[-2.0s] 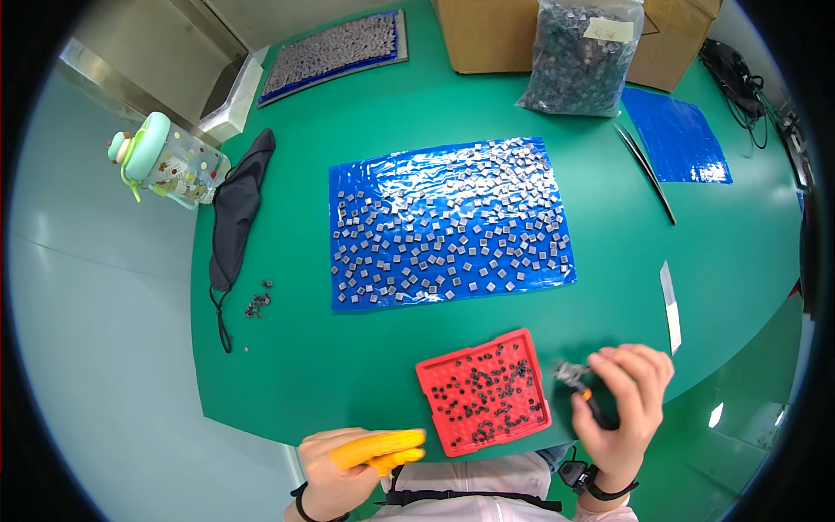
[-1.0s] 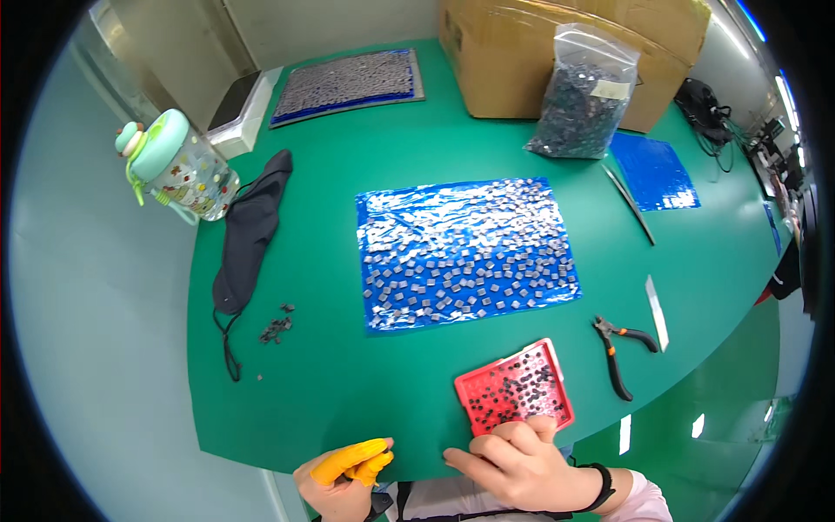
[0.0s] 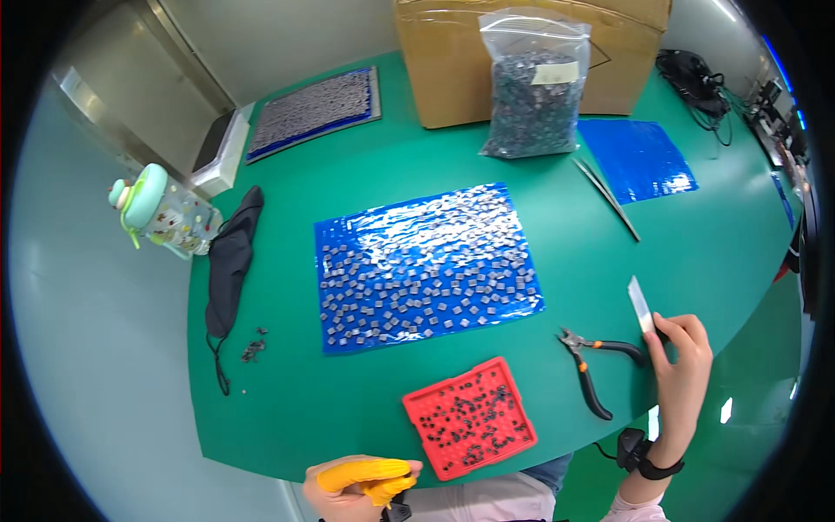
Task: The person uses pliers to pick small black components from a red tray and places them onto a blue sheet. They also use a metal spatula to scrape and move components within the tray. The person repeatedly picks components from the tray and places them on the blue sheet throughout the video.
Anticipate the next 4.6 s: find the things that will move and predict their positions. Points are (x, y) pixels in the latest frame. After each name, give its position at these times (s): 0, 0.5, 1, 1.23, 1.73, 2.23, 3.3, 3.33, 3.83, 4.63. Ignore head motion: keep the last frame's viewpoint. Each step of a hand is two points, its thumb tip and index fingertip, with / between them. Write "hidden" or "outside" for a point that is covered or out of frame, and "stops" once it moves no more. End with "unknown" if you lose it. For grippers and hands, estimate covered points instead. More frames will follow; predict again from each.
flat metal blade: (643, 313) (651, 306) (585, 447) (512, 479) (509, 470) (513, 469) (511, 469) (512, 469) (520, 468) (535, 461)
small black component: hidden (415, 477) (438, 486) (451, 495) (465, 492) (468, 491) hidden hidden hidden (476, 490)
left hand: (409, 473)/(399, 461) (410, 467)/(404, 459) (430, 478)/(423, 468) (436, 481)/(434, 473) (445, 477)/(447, 470) (447, 476)/(449, 469) (438, 478)/(449, 475) (437, 480)/(449, 476) (443, 482)/(454, 480) (460, 489)/(441, 465)
right hand: (654, 336)/(664, 320) (667, 326)/(671, 316) (602, 435)/(593, 432) (519, 474)/(525, 464) (521, 469)/(518, 459) (522, 466)/(522, 462) (528, 467)/(523, 464) (529, 467)/(524, 464) (528, 467)/(527, 469) (536, 465)/(536, 455)

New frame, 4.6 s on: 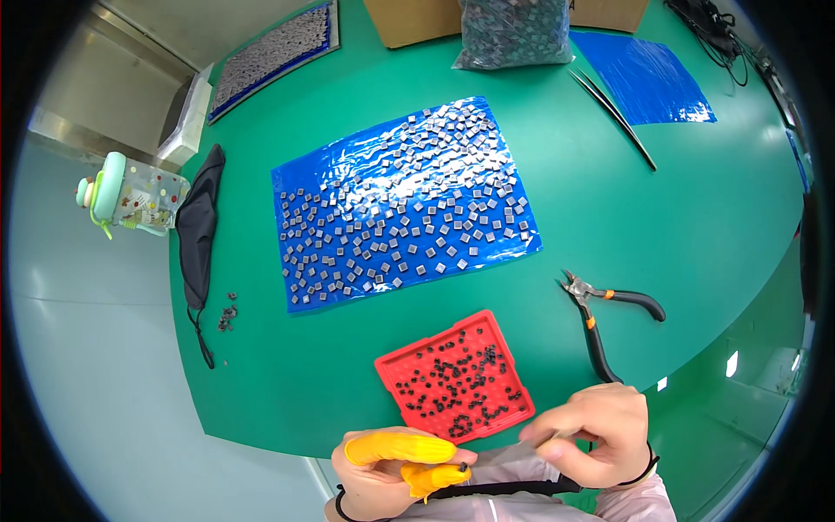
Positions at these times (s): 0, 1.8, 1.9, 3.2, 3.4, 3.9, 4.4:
small black component: (463, 466) (492, 461) (492, 461) (470, 457) stops
left hand: (446, 465)/(425, 436) (466, 458)/(446, 415) (465, 456)/(444, 414) (454, 456)/(427, 416) (454, 456)/(427, 413) (445, 459)/(418, 422) (451, 460)/(429, 424)
right hand: (529, 445)/(529, 433) (513, 452)/(506, 445) (515, 453)/(506, 445) (518, 442)/(536, 425) (521, 439)/(536, 424) (517, 442)/(524, 430) (530, 437)/(535, 436)

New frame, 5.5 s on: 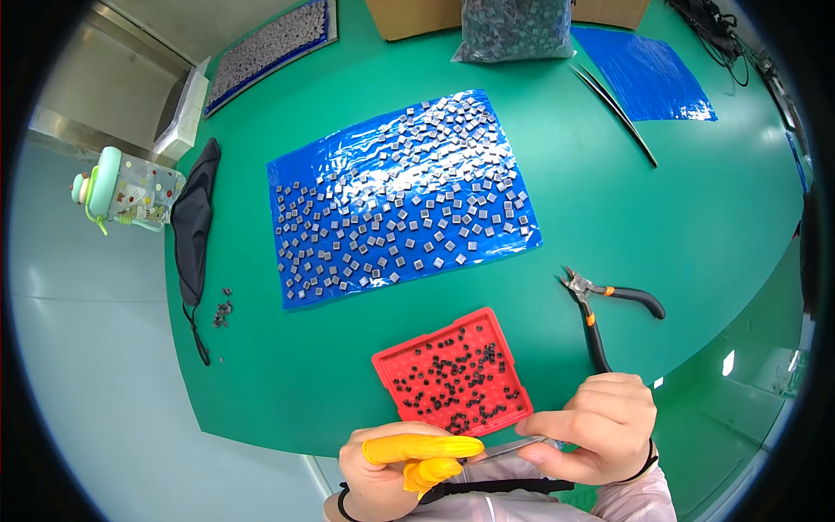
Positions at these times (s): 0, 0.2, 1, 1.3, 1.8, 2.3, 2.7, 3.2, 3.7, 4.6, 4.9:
flat metal blade: (511, 446) (512, 444) (506, 442) (559, 422) (533, 432) (513, 448) (537, 417) (581, 346) (676, 262) (666, 262) (665, 263)
left hand: (447, 455)/(450, 435) (449, 453)/(452, 434) (457, 452)/(446, 432) (445, 446)/(444, 425) (475, 449)/(465, 435) (466, 444)/(465, 433) (464, 440)/(462, 423) (327, 395)/(316, 375) (438, 418)/(440, 402) (256, 370)/(248, 366) (264, 203)/(263, 195)
right hand: (509, 449)/(524, 425) (509, 444)/(523, 421) (516, 442)/(521, 435) (540, 430)/(552, 409) (520, 450)/(511, 421) (520, 450)/(509, 431) (539, 421)/(527, 396) (599, 354)/(585, 334) (690, 290)/(698, 249) (684, 295)/(693, 260) (676, 294)/(685, 262)

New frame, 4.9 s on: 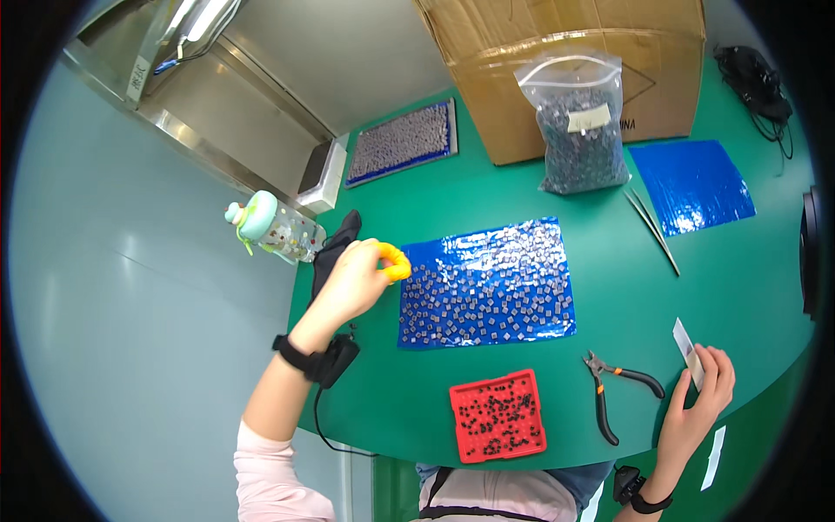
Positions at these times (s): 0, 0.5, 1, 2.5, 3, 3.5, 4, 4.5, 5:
left hand: (396, 272)/(395, 265) (418, 258)/(415, 251) (345, 315)/(357, 273) unknown
right hand: (691, 380)/(702, 353) (689, 380)/(699, 356) (708, 376)/(703, 367) unknown

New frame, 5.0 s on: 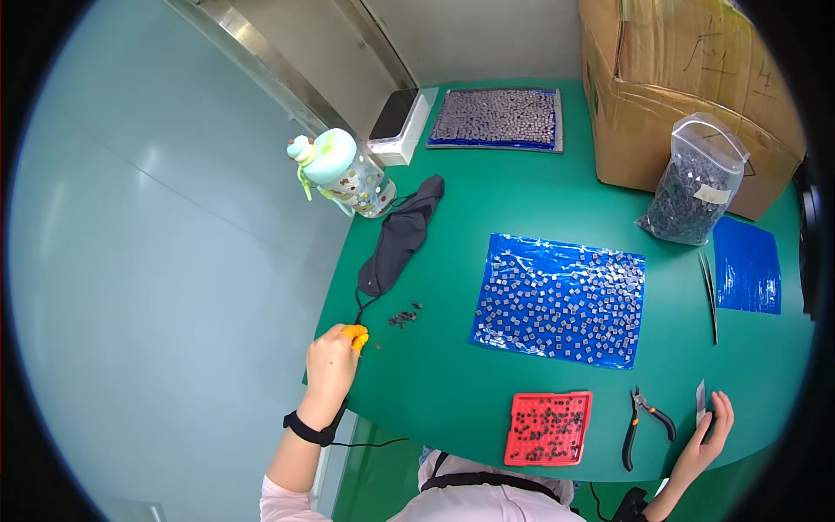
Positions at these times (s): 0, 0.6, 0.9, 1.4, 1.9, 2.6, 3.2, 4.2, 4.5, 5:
flat metal blade: (701, 402) (701, 402) (701, 402) (699, 401) (697, 402) (696, 402) (698, 402) (691, 420) stops
small pile of black components: (404, 317) (404, 317) (404, 317) (404, 317) (404, 317) hidden hidden (474, 417) stops
left hand: (356, 341)/(359, 330) (339, 338)/(347, 325) (342, 343)/(343, 322) (336, 340)/(342, 322) (339, 330)/(333, 312) (407, 300)/(389, 300) (435, 357)/(423, 354) (455, 423)/(456, 407) (452, 413)/(453, 404) (469, 422)/(469, 408)
right hand: (713, 417)/(716, 398) (708, 418)/(707, 405) (707, 418)/(705, 406) (705, 416)/(703, 407) (704, 416)/(701, 408) (704, 416)/(701, 407) (702, 414)/(698, 407) (646, 438)/(685, 407) (619, 443)/(665, 409) (639, 438)/(663, 416)

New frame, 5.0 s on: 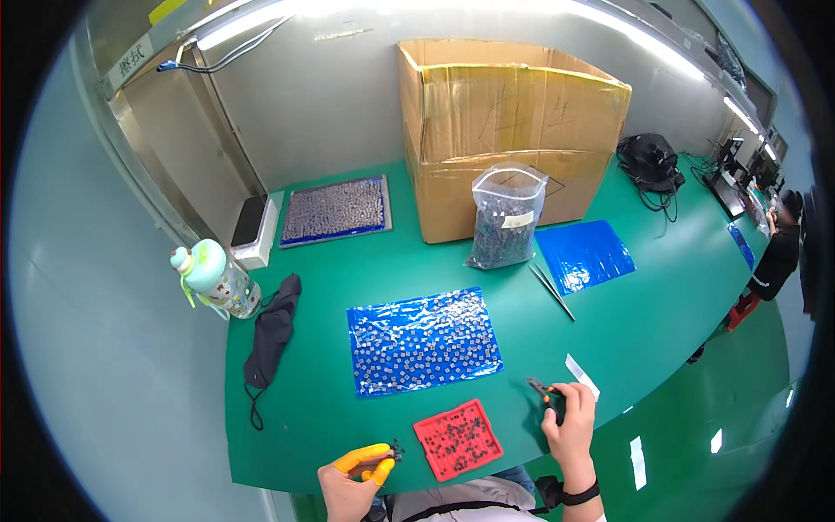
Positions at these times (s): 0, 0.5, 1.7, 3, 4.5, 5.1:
black and orange cutting pliers: (547, 394) (483, 470) (479, 446) (475, 444) (468, 467) (468, 465)
small black component: hidden (436, 467) (447, 446) (443, 442) (437, 472) (437, 466)
left hand: (391, 460)/(385, 448) (431, 474)/(429, 457) (447, 451)/(440, 436) (437, 441)/(439, 438) (430, 478)/(423, 469) (426, 476)/(413, 464)
right hand: (549, 414)/(558, 388) (484, 478)/(496, 448) (474, 460)/(489, 424) (475, 457)/(483, 428) (466, 480)/(466, 448) (468, 480)/(467, 450)

